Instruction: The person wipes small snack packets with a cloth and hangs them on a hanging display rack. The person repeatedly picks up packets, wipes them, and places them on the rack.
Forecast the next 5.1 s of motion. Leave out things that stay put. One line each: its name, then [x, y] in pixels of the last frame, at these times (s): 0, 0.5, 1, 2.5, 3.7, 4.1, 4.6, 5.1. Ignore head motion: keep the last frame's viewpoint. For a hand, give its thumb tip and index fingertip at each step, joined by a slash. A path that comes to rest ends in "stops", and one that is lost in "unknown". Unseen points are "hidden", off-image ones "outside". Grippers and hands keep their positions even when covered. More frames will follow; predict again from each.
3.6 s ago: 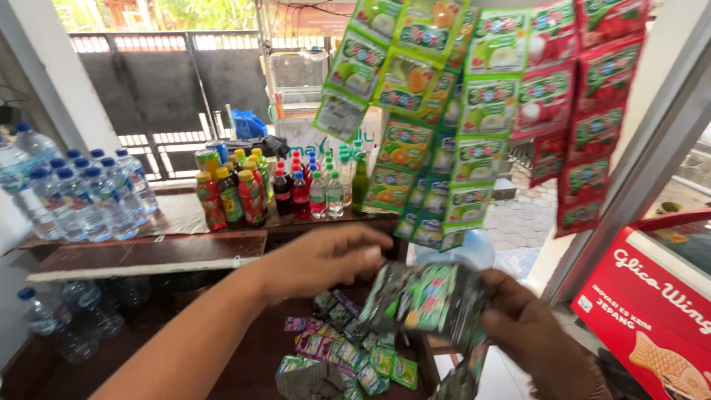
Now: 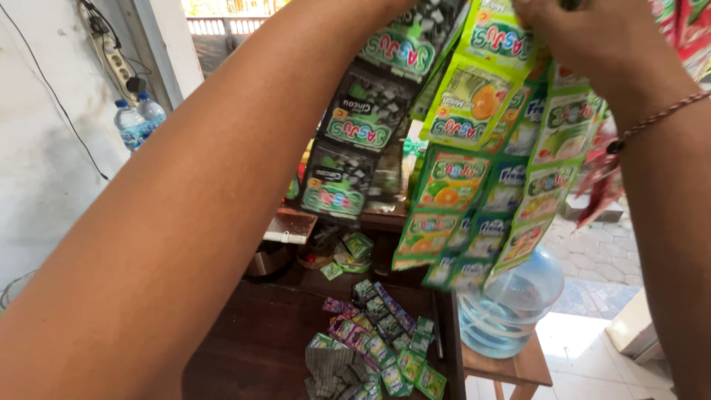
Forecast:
black Jasjus Cincau sachet strip: [372, 94] [356, 159] [338, 229] stops
purple Jasjus grape sachet strip: [350, 333] [350, 333] [350, 333] [360, 333] [247, 386] [265, 356] [261, 384] [279, 381]
gray checked cloth: [333, 372] [333, 372] [333, 372] [333, 372] [325, 347] [283, 388] outside [279, 326]

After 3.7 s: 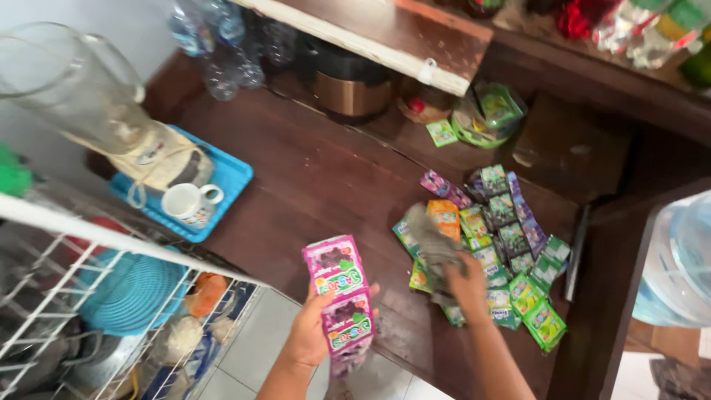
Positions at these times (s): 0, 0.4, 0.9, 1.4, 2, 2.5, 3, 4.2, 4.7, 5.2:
purple Jasjus grape sachet strip: [342, 302] [377, 275] [398, 365] outside outside outside [453, 379] [424, 335] outside [460, 384]
gray checked cloth: [435, 253] [394, 320] outside outside outside outside outside outside outside outside
left hand: [329, 293]/[341, 266] [370, 319]/[392, 293] [372, 355]/[418, 319] outside outside outside outside outside outside outside
right hand: [443, 268]/[451, 254] [420, 353]/[426, 332] outside outside outside outside outside outside outside outside

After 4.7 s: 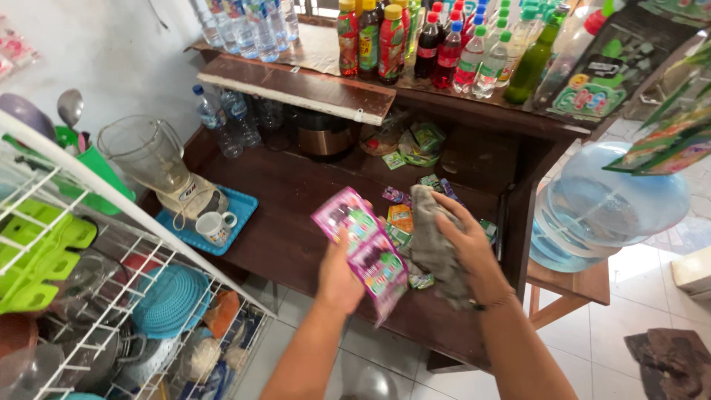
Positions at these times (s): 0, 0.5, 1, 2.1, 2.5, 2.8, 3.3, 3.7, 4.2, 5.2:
purple Jasjus grape sachet strip: [364, 250] [365, 229] [379, 251] [382, 253] [381, 261] [372, 262] [380, 230] [369, 239] [360, 238] [362, 284]
gray checked cloth: [437, 244] [409, 237] [398, 204] [405, 218] [398, 228] [436, 290] [394, 269] [388, 245] [384, 280] [395, 306]
left hand: [342, 229]/[361, 210] [343, 239]/[382, 217] [336, 245]/[382, 219] [348, 236]/[399, 221] [344, 242]/[391, 227] [331, 223]/[364, 203] [364, 239]/[406, 229] [353, 244]/[394, 234] [345, 236]/[383, 220] [378, 256]/[393, 260]
right hand: [419, 228]/[417, 206] [396, 251]/[411, 221] [386, 235]/[383, 214] [393, 244]/[396, 223] [391, 243]/[389, 224] [410, 268]/[407, 240] [395, 271]/[405, 246] [391, 249]/[390, 233] [386, 286]/[387, 267] [406, 234]/[408, 207]

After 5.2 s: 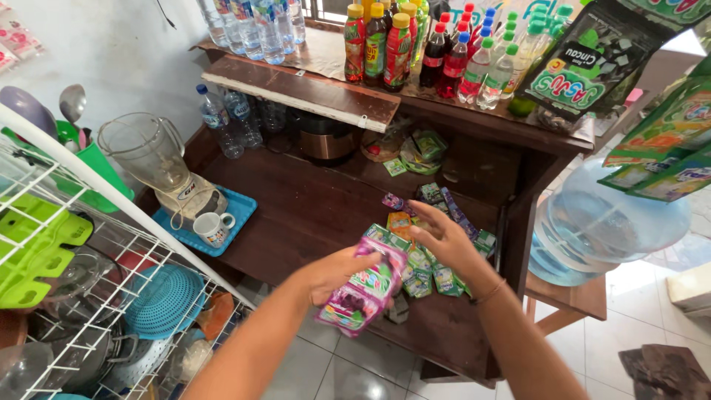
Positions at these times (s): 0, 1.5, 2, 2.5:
purple Jasjus grape sachet strip: [364, 284] outside outside outside

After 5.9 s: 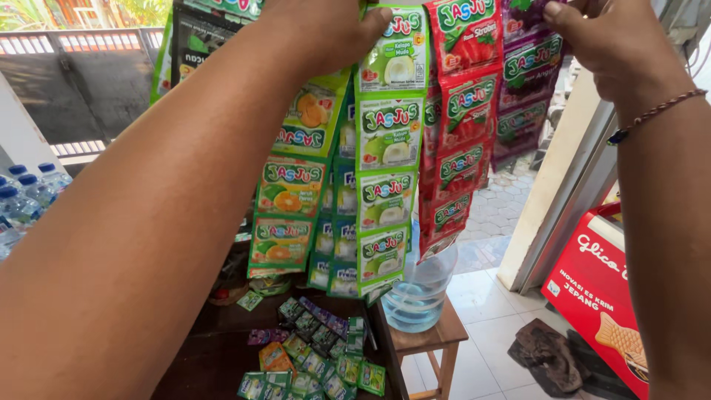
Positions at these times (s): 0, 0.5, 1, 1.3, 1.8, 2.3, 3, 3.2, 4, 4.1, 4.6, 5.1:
purple Jasjus grape sachet strip: [528, 83] [538, 100] hidden hidden hidden hidden hidden hidden hidden hidden hidden hidden
green Frenta sachet strip: [261, 386] [261, 386] [261, 386] [261, 386] outside [263, 392] [228, 386] outside outside outside outside outside
right hand: [542, 2]/[552, 11] [562, 41]/[587, 20] [432, 250]/[441, 207] [341, 355]/[336, 342] outside [277, 391]/[279, 381] [237, 386]/[237, 382] outside outside outside outside outside

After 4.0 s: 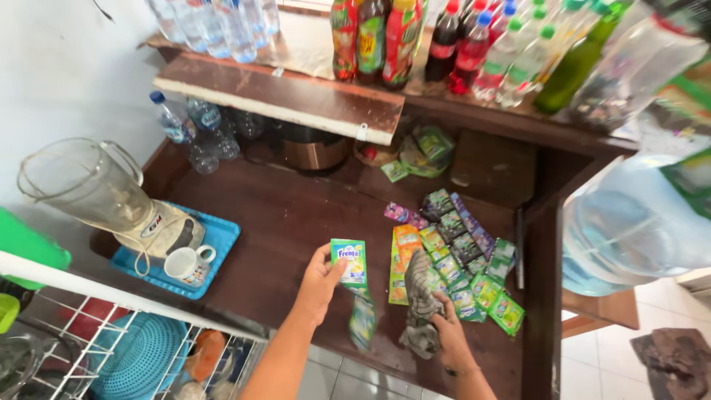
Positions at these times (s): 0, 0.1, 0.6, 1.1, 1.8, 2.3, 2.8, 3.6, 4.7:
gray checked cloth: [422, 306] [423, 301] [423, 335] outside [557, 389] [535, 351] outside [560, 359] outside
green Frenta sachet strip: [353, 283] [369, 297] [390, 328] [442, 345] [407, 360] [482, 355] [500, 361] [517, 347] [420, 332]
left hand: [344, 260]/[342, 247] [353, 266]/[355, 254] [370, 298]/[409, 298] [411, 294]/[431, 287] [322, 277]/[372, 246] [438, 348]/[517, 307] [445, 329]/[503, 271] [505, 354]/[559, 300] [377, 350]/[465, 311]
right hand: [426, 319]/[426, 295] [435, 317]/[432, 289] [438, 363]/[438, 338] outside outside/[572, 393] outside/[581, 346] outside outside outside

